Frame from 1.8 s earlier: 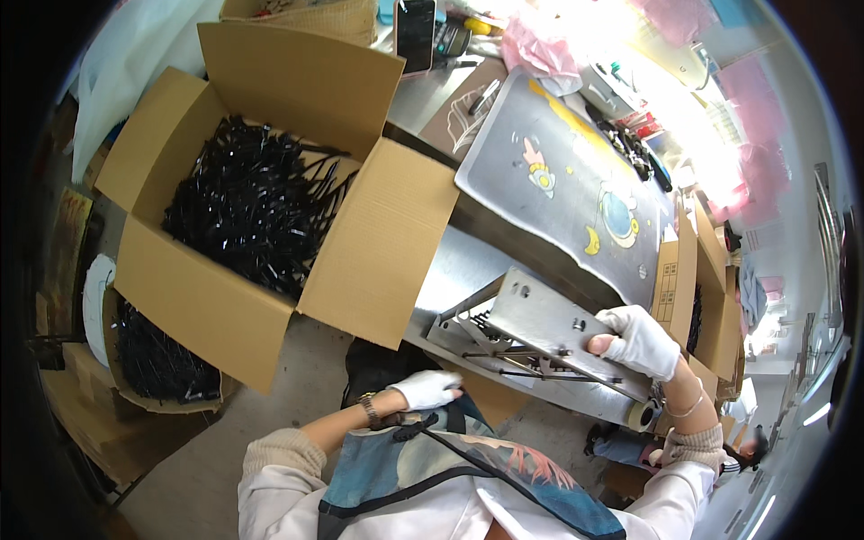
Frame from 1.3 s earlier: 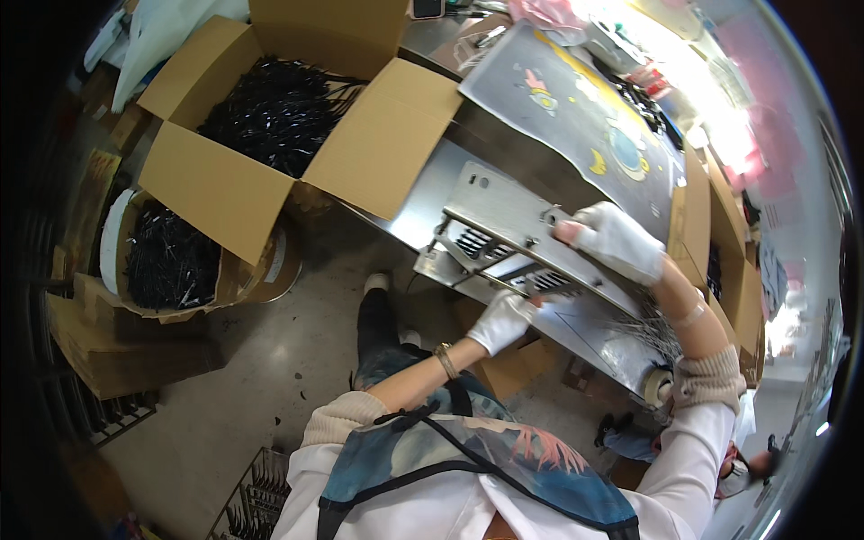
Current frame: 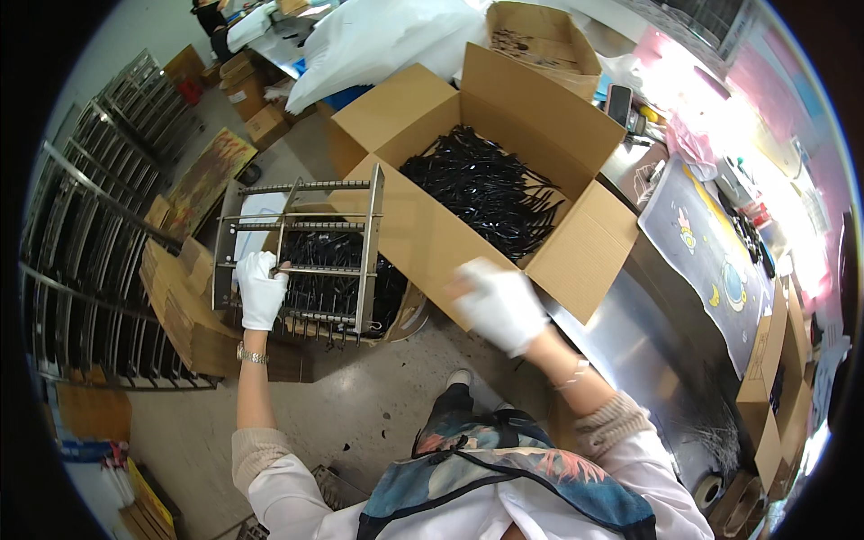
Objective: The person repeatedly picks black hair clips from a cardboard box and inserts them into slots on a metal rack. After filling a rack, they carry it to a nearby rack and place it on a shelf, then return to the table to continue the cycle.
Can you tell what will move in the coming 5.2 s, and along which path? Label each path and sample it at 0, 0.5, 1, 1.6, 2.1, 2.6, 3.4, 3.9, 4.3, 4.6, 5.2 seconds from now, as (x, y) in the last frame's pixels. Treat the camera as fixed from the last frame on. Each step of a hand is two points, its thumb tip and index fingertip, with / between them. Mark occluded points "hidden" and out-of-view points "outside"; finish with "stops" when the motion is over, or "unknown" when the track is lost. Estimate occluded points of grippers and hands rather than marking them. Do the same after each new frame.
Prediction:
metal slotted rack: (300, 256) (294, 218) (342, 221) (382, 514) (403, 469) (422, 498) (458, 482) (492, 463) (462, 470) (406, 474) (324, 439)
single black hair clip: hidden hidden hidden hidden (526, 357) (509, 365) hidden hidden hidden hidden hidden
left hand: (286, 265)/(272, 272) (284, 232)/(272, 238) (295, 260)/(277, 258) (379, 505)/(367, 500) (405, 486)/(409, 486) (437, 513)/(436, 515) (459, 504)/(460, 503) (479, 480)/(475, 486) (447, 492)/(444, 497) (396, 499)/(394, 500) (319, 471)/(321, 476)
right hand: (476, 293)/(473, 280) (644, 306)/(638, 308) (693, 408)/(690, 405) (567, 442)/(563, 441) (536, 381)/(540, 380) (508, 378)/(511, 380) (415, 361)/(418, 360) (668, 445)/(677, 434) (671, 404)/(675, 404) (461, 369)/(461, 364) (373, 306)/(384, 303)

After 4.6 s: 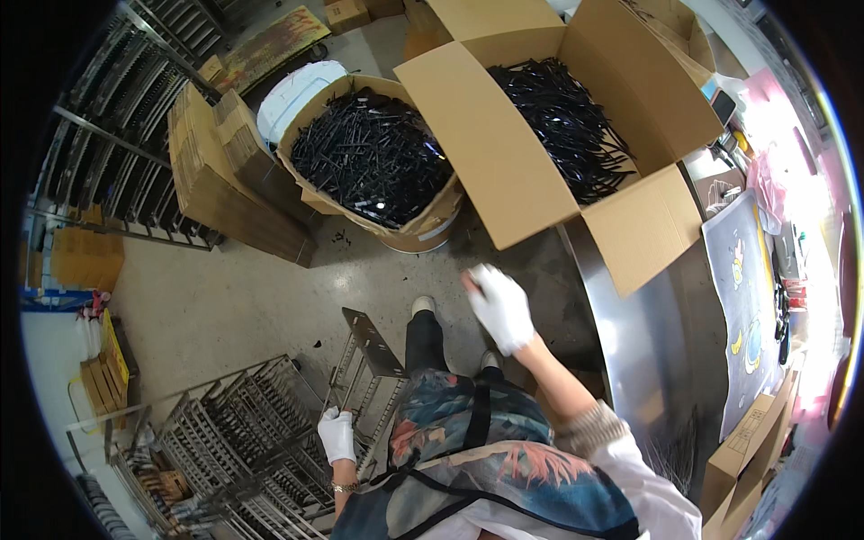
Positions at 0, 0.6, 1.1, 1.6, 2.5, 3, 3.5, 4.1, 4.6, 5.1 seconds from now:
metal slotted rack: (367, 385) (296, 316) (384, 133) hidden hidden hidden hidden hidden hidden hidden
metal slotted rack: hidden hidden hidden hidden hidden hidden (252, 418) (242, 406) (396, 371) (807, 320)
left hand: (347, 408)/(344, 410) (277, 349)/(277, 355) (316, 192)/(303, 196) outside/(575, 13) (431, 131)/(438, 138) (421, 289)/(417, 276) (301, 408)/(301, 411) (244, 408)/(248, 411) (378, 400)/(358, 413) (655, 411)/(674, 397)
right hand: (472, 285)/(473, 280) (403, 185)/(416, 187) (540, 118)/(538, 19) unknown

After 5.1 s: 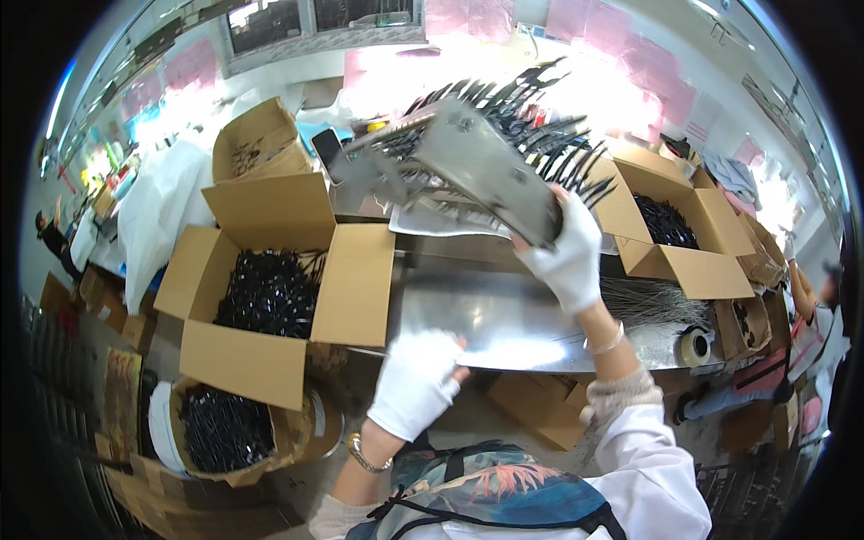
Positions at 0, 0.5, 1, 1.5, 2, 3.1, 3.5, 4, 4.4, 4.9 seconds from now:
metal slotted rack: (459, 169) (465, 176) (464, 171) (464, 171) (464, 171) (452, 186) (456, 189) (459, 169) stops
bunch of black hair clips: hidden (511, 200) (513, 188) (524, 194) (507, 229) hidden hidden hidden hidden hidden
bunch of black hair clips: hidden (488, 193) (485, 174) (471, 175) (470, 172) (499, 186) (471, 234) hidden hidden hidden
bunch of black hair clips: hidden (525, 146) (525, 146) (525, 146) (525, 146) (525, 146) (525, 146) (525, 146) (530, 145) (524, 190)
left hand: (461, 374)/(457, 353) (424, 308)/(427, 302) (498, 186)/(479, 163) (493, 168)/(488, 178) (488, 163)/(484, 174) (497, 179)/(502, 183) (454, 232)/(460, 216) (364, 251)/(363, 235) (515, 141)/(508, 137) (507, 139)/(504, 148)
right hand: (516, 233)/(542, 191) (451, 226)/(447, 213) (494, 190)/(536, 185) (521, 183)/(523, 184) (528, 191)/(526, 198) (501, 222)/(484, 218) (519, 223)/(509, 225) (503, 192)/(539, 184) (517, 147)/(528, 149) (545, 181)/(541, 184)

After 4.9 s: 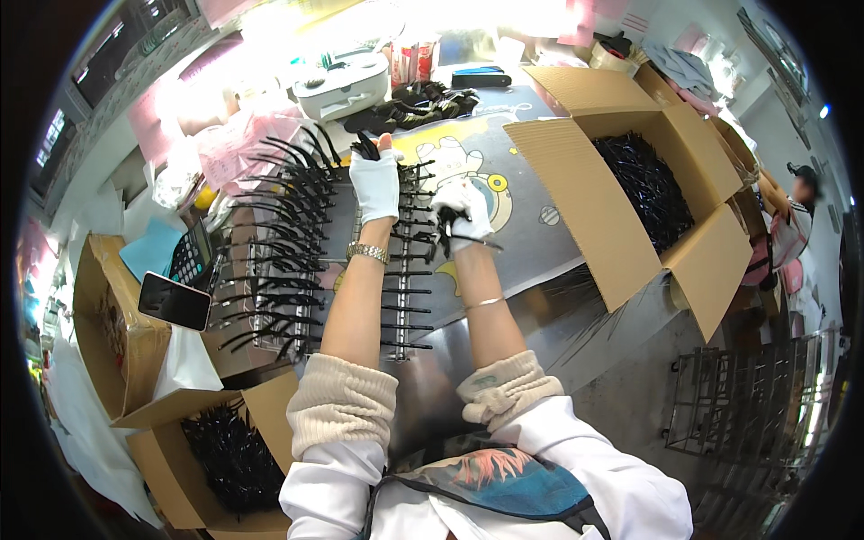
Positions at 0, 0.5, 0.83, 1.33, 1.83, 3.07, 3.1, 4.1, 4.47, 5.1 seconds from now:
metal slotted rack: (337, 263) (337, 263) (337, 263) (337, 263) (337, 263) (340, 253) (342, 252) (391, 237) stops
bunch of black hair clips: (451, 227) (632, 213) hidden hidden hidden hidden hidden hidden hidden hidden
bunch of black hair clips: (366, 148) (468, 166) (454, 164) (346, 149) (432, 172) (406, 179) (412, 180) hidden hidden hidden
bunch of black hair clips: (294, 297) (294, 297) (294, 297) (294, 297) (294, 297) (294, 297) (294, 297) (367, 225) (389, 213) (386, 202)
bunch of black hair clips: (254, 297) (254, 297) (254, 297) (254, 297) (254, 297) (254, 297) (254, 297) (315, 251) (304, 239) (306, 244)
left hand: (391, 135)/(390, 150) (456, 168)/(459, 162) (437, 168)/(441, 160) (366, 147)/(356, 146) (429, 169)/(422, 161) (424, 154)/(426, 170) (439, 160)/(441, 178) (341, 269)/(297, 235) (321, 210)/(326, 221) (319, 215)/(326, 227)
right hand: (470, 174)/(467, 186) (646, 110)/(640, 141) (679, 103)/(708, 110) (403, 263)/(423, 256) (420, 260)/(422, 265) (409, 313)/(403, 318) (416, 303)/(408, 308) (340, 232)/(391, 187) (362, 204)/(372, 208) (362, 198)/(376, 194)

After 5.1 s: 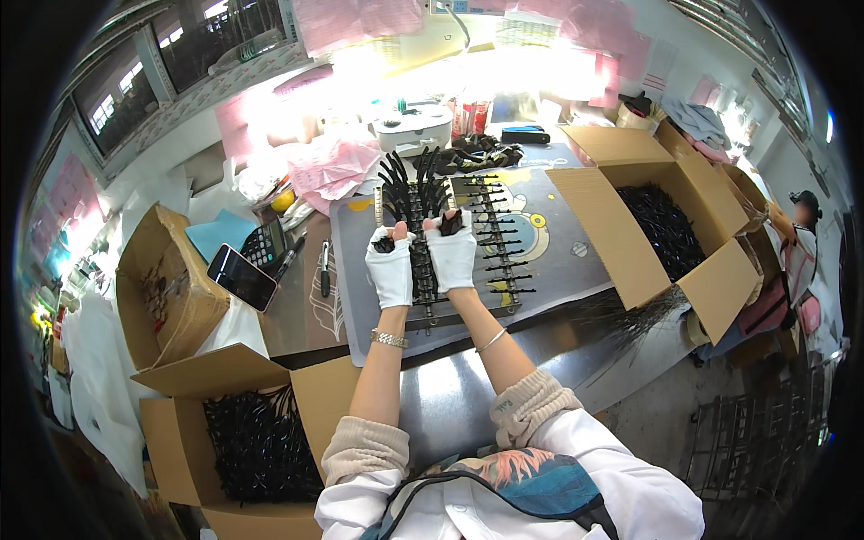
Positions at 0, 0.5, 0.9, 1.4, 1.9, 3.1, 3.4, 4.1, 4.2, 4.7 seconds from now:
bunch of black hair clips: (451, 223) (421, 244) (600, 224) hidden hidden hidden hidden hidden hidden hidden
bunch of black hair clips: (385, 244) (386, 241) (408, 239) (451, 240) (282, 380) hidden hidden hidden hidden hidden
bunch of black hair clips: (428, 180) (428, 180) (428, 180) (428, 180) (428, 180) (446, 185) (413, 189) (479, 198) (568, 179) hidden
bunch of black hair clips: (396, 182) (396, 182) (396, 182) (396, 182) (396, 182) (394, 184) (388, 184) (404, 181) (427, 182) (434, 192)
left hand: (400, 222)/(402, 234) (402, 226)/(401, 235) (428, 227)/(419, 240) (445, 238)/(440, 238) (293, 360)/(288, 381) (410, 167)/(407, 185) (406, 173)/(403, 181) (422, 170)/(412, 184) (437, 173)/(428, 180) (437, 187)/(430, 186)
right hand: (431, 218)/(443, 217) (408, 240)/(417, 237) (568, 208)/(569, 217) (633, 192)/(648, 160) (467, 302)/(469, 299) (463, 166)/(452, 173) (402, 194)/(403, 185) (530, 143)/(525, 169) (585, 134)/(580, 157) (664, 194)/(679, 170)

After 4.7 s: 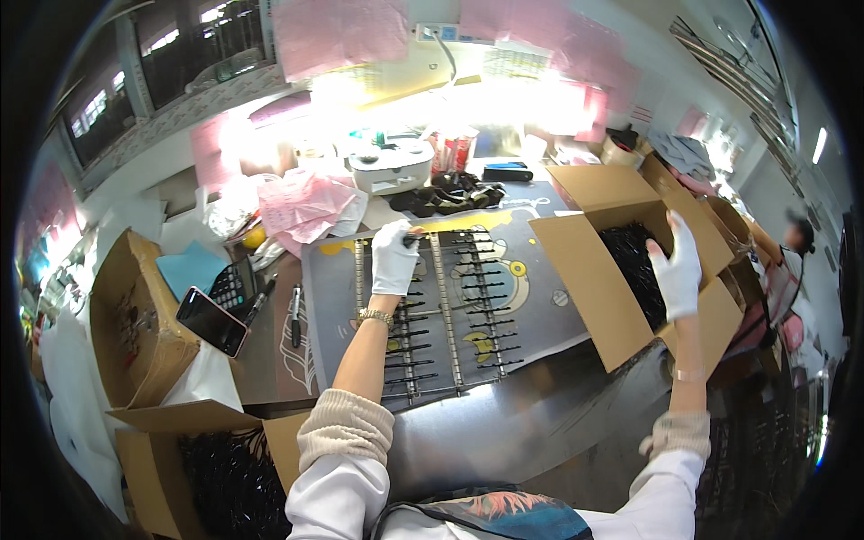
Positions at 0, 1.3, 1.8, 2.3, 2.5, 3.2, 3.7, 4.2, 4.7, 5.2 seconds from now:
metal slotted rack: (435, 313) (471, 340) (484, 465) outside outside outside outside outside outside (778, 190)
left hand: (413, 233)/(406, 232) (490, 503)/(465, 475) (527, 485)/(515, 483) outside unknown
right hand: (652, 246)/(670, 221) (486, 378)/(511, 350) (494, 509)/(504, 487) outside outside outside (568, 467)/(567, 478) (569, 369)/(567, 372) outside unknown

